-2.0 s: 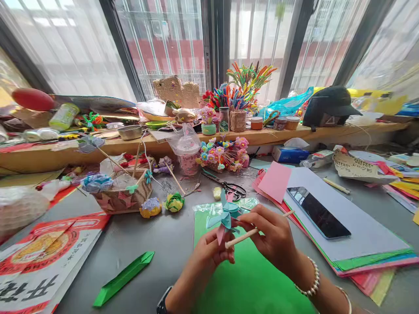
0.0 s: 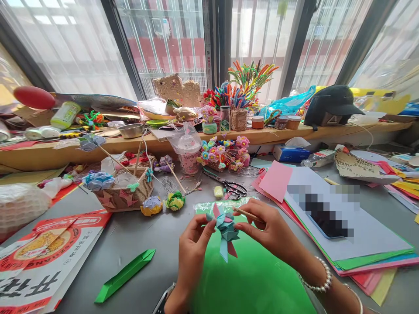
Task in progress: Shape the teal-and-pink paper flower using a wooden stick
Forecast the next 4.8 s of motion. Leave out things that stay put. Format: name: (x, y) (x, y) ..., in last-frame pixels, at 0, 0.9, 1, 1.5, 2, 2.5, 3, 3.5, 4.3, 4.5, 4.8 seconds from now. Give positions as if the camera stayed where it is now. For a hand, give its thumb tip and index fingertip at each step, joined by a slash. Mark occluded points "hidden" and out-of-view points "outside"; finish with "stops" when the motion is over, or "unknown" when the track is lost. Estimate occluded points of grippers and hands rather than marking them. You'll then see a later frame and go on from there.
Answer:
teal-and-pink paper flower: (226, 229) (229, 230) (229, 230) (226, 233) (225, 231) (225, 232) (225, 231) (226, 239) stops
wooden stick: (252, 217) (256, 237) (256, 236) (251, 238) (248, 242) (246, 246) (251, 242) (253, 232) (252, 244) stops
left hand: (215, 221)/(214, 224) (228, 233)/(224, 219) (225, 235)/(224, 216) (223, 236)/(230, 217) (220, 235)/(229, 226) (218, 239)/(230, 228) (220, 235)/(223, 214) (219, 223)/(219, 215) (219, 226)/(218, 233) stops
right hand: (235, 226)/(234, 219) (239, 229)/(238, 236) (239, 230)/(239, 238) (233, 231)/(233, 238) (230, 235)/(234, 246) (228, 239)/(232, 250) (233, 233)/(231, 239) (233, 229)/(234, 235) (236, 233)/(234, 241) stops

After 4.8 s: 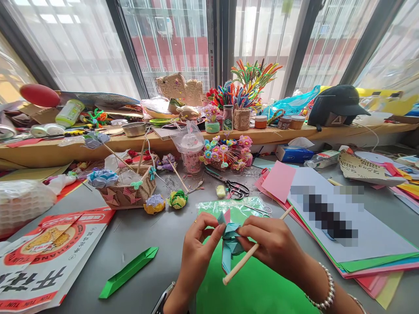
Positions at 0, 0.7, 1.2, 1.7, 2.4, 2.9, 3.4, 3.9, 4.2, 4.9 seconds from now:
teal-and-pink paper flower: (230, 235) (231, 231) (231, 233) (229, 235) (229, 234) (231, 233) (233, 236) (232, 239) (231, 241) (231, 247)
wooden stick: (259, 243) (257, 239) (257, 245) (260, 241) (257, 242) (260, 236) (262, 231) (260, 228) (260, 237) (262, 247)
left hand: (224, 225)/(221, 233) (224, 232)/(229, 228) (219, 221)/(218, 216) (219, 223)/(216, 229) (219, 225)/(215, 232) (224, 227)/(222, 231) (224, 224)/(220, 226) (225, 221)/(224, 224) (224, 221)/(223, 224) (226, 224)/(225, 228)
right hand: (240, 234)/(240, 242) (239, 228)/(239, 236) (239, 232)/(238, 234) (241, 230)/(242, 237) (241, 229)/(237, 234) (242, 227)/(237, 230) (241, 227)/(239, 230) (241, 227)/(237, 228) (240, 233)/(242, 237) (243, 243)/(246, 251)

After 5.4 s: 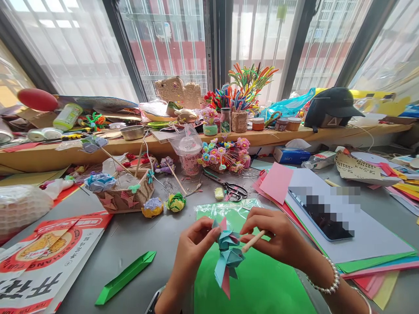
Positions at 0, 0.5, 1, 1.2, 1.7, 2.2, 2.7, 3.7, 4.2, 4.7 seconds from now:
teal-and-pink paper flower: (228, 249) (225, 239) (222, 241) (222, 242) (222, 244) (224, 247) (223, 250) (220, 245) (229, 243) (232, 236)
wooden stick: (260, 235) (254, 241) (250, 253) (249, 255) (250, 253) (252, 251) (251, 256) (245, 233) (243, 231) (255, 229)
left hand: (222, 228)/(219, 233) (220, 229)/(218, 230) (219, 227)/(216, 230) (220, 228)/(217, 231) (220, 228)/(217, 231) (220, 230)/(219, 232) (222, 228)/(219, 231) (216, 219)/(215, 224) (216, 221)/(219, 222) (229, 252)/(228, 218)
right hand: (242, 238)/(243, 240) (236, 238)/(231, 238) (232, 240)/(228, 242) (231, 243)/(231, 250) (232, 245)/(233, 252) (235, 238)/(231, 242) (235, 243)/(232, 249) (230, 244)/(224, 226) (229, 262)/(222, 233) (234, 247)/(225, 221)

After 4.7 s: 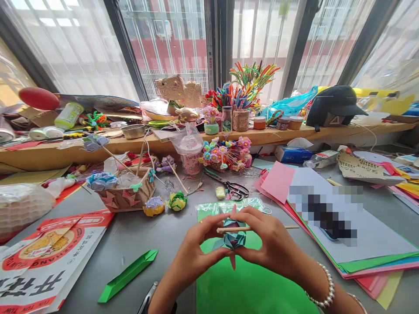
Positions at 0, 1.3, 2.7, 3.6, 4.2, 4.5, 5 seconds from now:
teal-and-pink paper flower: (234, 235) (228, 235) (224, 229) (227, 227) (227, 226) (225, 223) (222, 228)
wooden stick: (257, 229) (257, 225) (255, 230) (254, 236) (255, 219) (250, 220) (250, 215)
left hand: (231, 251)/(230, 217) (232, 248)/(228, 228) (226, 238)/(226, 216) (228, 237)/(229, 216) (230, 236)/(228, 217) (228, 234)/(223, 212) (226, 237)/(226, 217)
right hand: (235, 246)/(227, 220) (239, 243)/(227, 223) (241, 232)/(225, 218) (240, 227)/(239, 235) (242, 216)/(236, 217) (239, 222)/(229, 213) (239, 223)/(232, 204)

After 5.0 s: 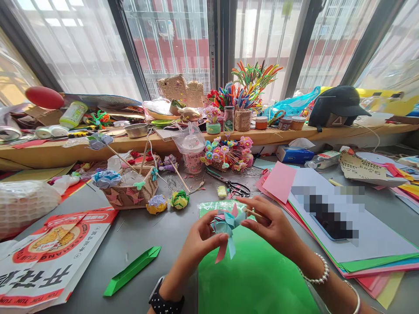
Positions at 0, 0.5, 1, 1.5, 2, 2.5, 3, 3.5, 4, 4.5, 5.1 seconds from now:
wooden stick: (252, 214) (252, 226) (252, 226) (255, 227) (255, 227) (256, 226) (259, 220) (258, 222) (256, 226) stops
left hand: (229, 234)/(228, 216) (233, 242)/(229, 219) (228, 229)/(223, 216) (219, 221)/(219, 225) (220, 221)/(221, 230) (220, 220)/(220, 230) (227, 226)/(223, 227) (227, 228)/(223, 234) (227, 229)/(222, 232) (222, 225)/(221, 232) (222, 223)/(221, 232)
right hand: (241, 221)/(235, 202) (238, 234)/(239, 233) (239, 231)/(241, 235) (239, 230)/(239, 233) (238, 228)/(237, 232) (239, 227)/(237, 230) (241, 220)/(238, 223) (236, 225)/(238, 227) (237, 226)/(234, 230) stops

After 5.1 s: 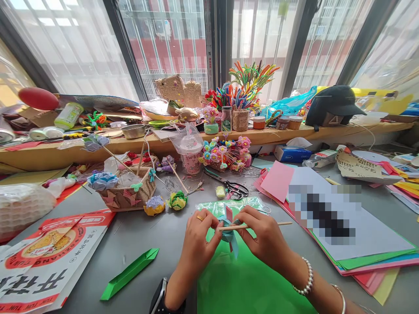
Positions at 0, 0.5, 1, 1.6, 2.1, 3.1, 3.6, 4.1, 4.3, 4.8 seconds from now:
teal-and-pink paper flower: (227, 229) (232, 227) (226, 224) (223, 223) (222, 223) (224, 219) (227, 226) (227, 231) (228, 232) (230, 239)
wooden stick: (255, 226) (260, 221) (260, 217) (253, 236) (252, 237) (257, 230) (257, 214) (241, 224) (241, 226) (244, 230)
left hand: (220, 223)/(219, 233) (229, 229)/(225, 234) (223, 223)/(221, 234) (221, 222)/(220, 228) (220, 220)/(217, 231) (217, 218)/(217, 220) (217, 223)/(224, 216) (219, 227)/(228, 224) (220, 228)/(226, 223) (220, 235)/(229, 229)
right hand: (237, 225)/(234, 230) (239, 217)/(244, 226) (236, 220)/(237, 211) (235, 228)/(230, 227) (235, 229)/(231, 231) (238, 224)/(234, 224) (241, 217)/(238, 217) (241, 226)/(236, 227) (240, 226)/(235, 230) (241, 236)/(238, 237)

